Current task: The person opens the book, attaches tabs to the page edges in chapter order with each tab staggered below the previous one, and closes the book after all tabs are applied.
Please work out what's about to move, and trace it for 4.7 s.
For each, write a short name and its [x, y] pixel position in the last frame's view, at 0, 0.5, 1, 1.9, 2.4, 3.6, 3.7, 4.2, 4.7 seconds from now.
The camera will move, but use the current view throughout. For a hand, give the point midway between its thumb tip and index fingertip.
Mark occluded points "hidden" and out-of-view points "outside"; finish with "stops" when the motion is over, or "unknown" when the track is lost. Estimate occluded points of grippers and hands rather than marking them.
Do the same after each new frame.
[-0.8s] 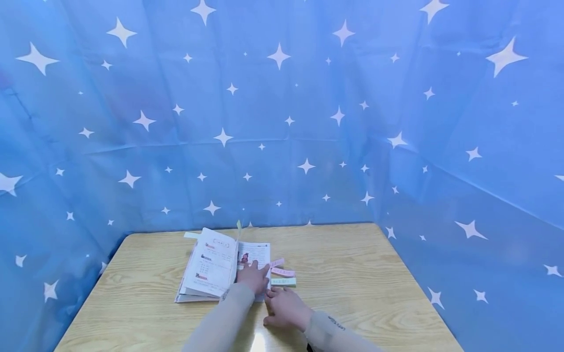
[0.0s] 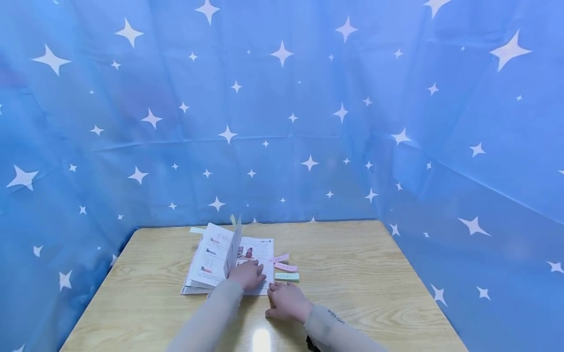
left hand: [271, 274] [259, 284] [256, 285] [255, 281] [253, 276] [250, 275] [251, 276] [259, 280] [258, 282]
right hand: [276, 312] [276, 311] [274, 305] [284, 293] [279, 297] [265, 305] [269, 306] [283, 299] [284, 298]

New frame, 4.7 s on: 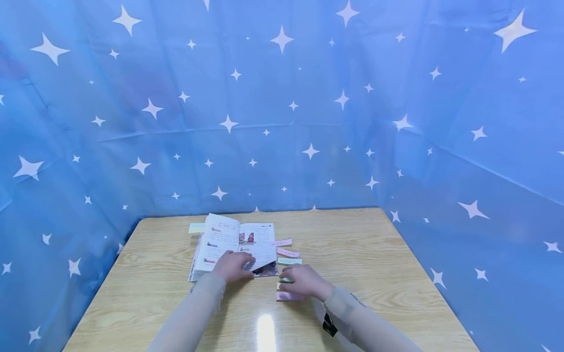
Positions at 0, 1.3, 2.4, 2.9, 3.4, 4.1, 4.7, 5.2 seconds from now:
left hand: [261, 269] [260, 263] [240, 243] [236, 253] [248, 252] [251, 250] [243, 245] [238, 246]
right hand: [286, 284] [279, 281] [262, 285] [261, 287] [261, 287] [260, 286] [255, 285] [255, 286]

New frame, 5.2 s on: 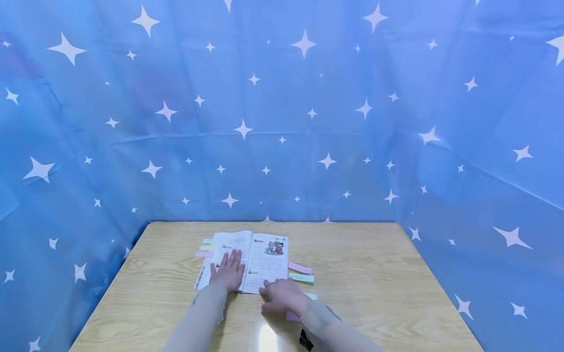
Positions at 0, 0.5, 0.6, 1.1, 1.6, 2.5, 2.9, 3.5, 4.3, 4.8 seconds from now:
right hand: [265, 302] [261, 279] [258, 274] [253, 273] [253, 272] [255, 267] [253, 260] [252, 251] [254, 242] [253, 256]

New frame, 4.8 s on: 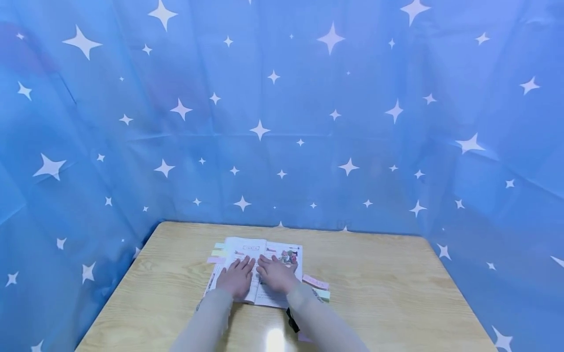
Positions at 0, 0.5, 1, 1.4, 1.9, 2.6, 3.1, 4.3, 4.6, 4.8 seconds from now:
right hand: [265, 265] [263, 280] [259, 298] [254, 307] [255, 311] [304, 278] [324, 284] [330, 285] stops

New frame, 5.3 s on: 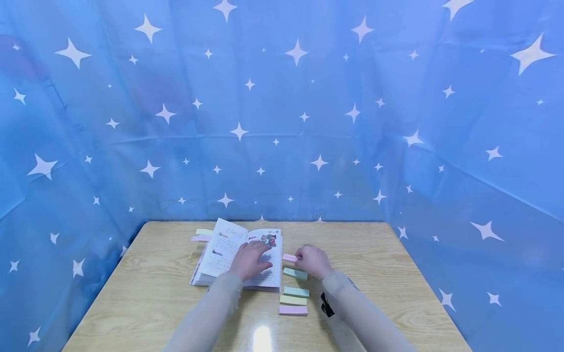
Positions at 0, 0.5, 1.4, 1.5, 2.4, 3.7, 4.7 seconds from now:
pink tab with writing: [293, 258] [281, 258] [284, 259] [282, 258] [282, 254] [298, 248] [302, 250]
blank pink tab: hidden hidden hidden hidden [279, 257] [281, 258] [295, 309]
left hand: [278, 256] [283, 258] [282, 260] [282, 260] [281, 258] [281, 260] [295, 322]
right hand: [303, 262] [291, 260] [294, 260] [294, 259] [296, 255] [314, 249] [317, 252]

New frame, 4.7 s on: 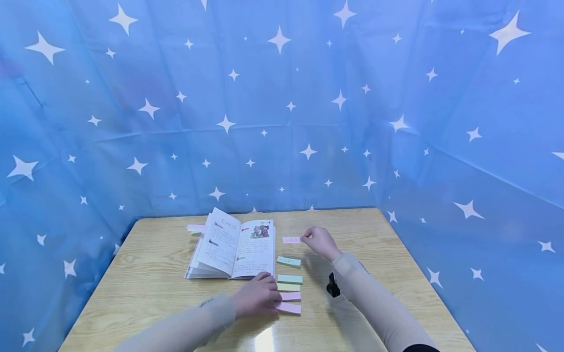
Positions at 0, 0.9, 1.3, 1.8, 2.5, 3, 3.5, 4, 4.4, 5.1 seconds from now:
pink tab with writing: [293, 240] [288, 244] [283, 246] [277, 249] [276, 251] [277, 253] [278, 255] stops
left hand: [288, 309] [291, 308] [286, 289] [270, 256] [270, 257] [274, 259] [275, 261] [275, 264] stops
right hand: [309, 240] [306, 246] [300, 247] [297, 249] [295, 252] [293, 254] stops

